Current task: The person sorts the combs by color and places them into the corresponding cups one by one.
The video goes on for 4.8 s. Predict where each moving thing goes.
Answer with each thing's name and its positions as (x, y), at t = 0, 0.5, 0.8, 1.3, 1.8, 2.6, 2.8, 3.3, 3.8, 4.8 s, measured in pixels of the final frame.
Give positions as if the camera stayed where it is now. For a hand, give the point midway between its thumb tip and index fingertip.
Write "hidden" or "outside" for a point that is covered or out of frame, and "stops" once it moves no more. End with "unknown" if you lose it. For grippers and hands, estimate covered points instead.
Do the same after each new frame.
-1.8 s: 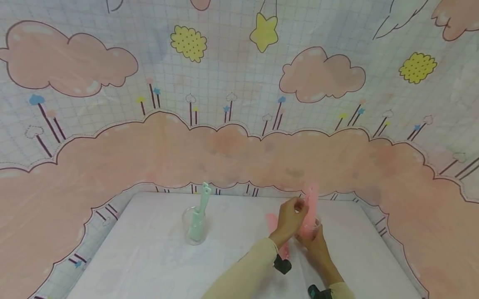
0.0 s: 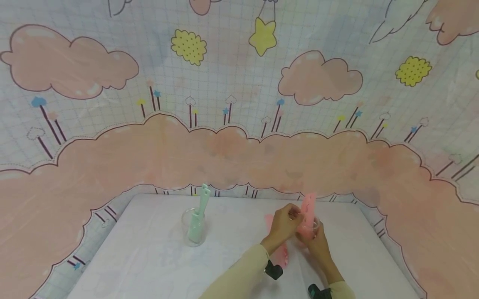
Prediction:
pink plastic comb: (280, 248) (280, 248) (280, 248) (280, 248) (282, 238) (279, 234) (277, 234) (271, 231) (270, 226) (264, 222)
left hand: (297, 213) (286, 214) (281, 216) (276, 224) (273, 228) (275, 240) (272, 239) (264, 234) (262, 228) (253, 224)

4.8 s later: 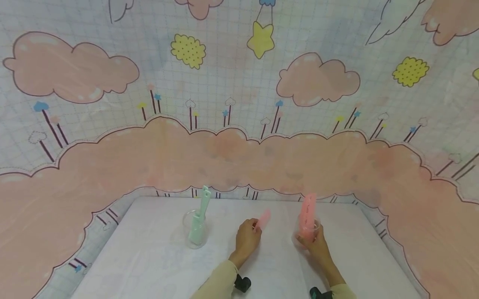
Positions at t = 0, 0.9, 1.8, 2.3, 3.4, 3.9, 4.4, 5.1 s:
pink plastic comb: (262, 222) (257, 212) (256, 213) (266, 203) (291, 195) (302, 194) (308, 200) (309, 205)
left hand: (254, 225) (249, 217) (250, 212) (260, 203) (284, 196) (294, 194) (300, 198) (300, 202)

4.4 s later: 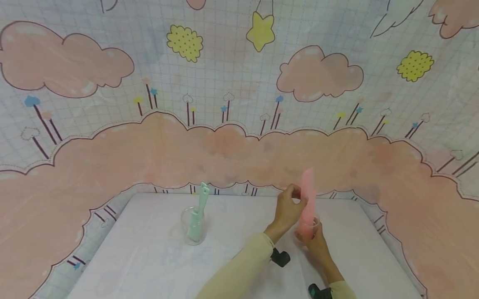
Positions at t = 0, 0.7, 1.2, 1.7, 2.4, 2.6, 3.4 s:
pink plastic comb: (308, 199) (308, 203) (310, 206) (311, 210) (313, 213) (312, 213) (310, 201)
left hand: (299, 196) (300, 200) (301, 201) (303, 203) (305, 211) (304, 210) (298, 201)
right hand: (300, 224) (301, 225) (300, 224) (301, 225) (302, 226) (302, 225) (300, 212)

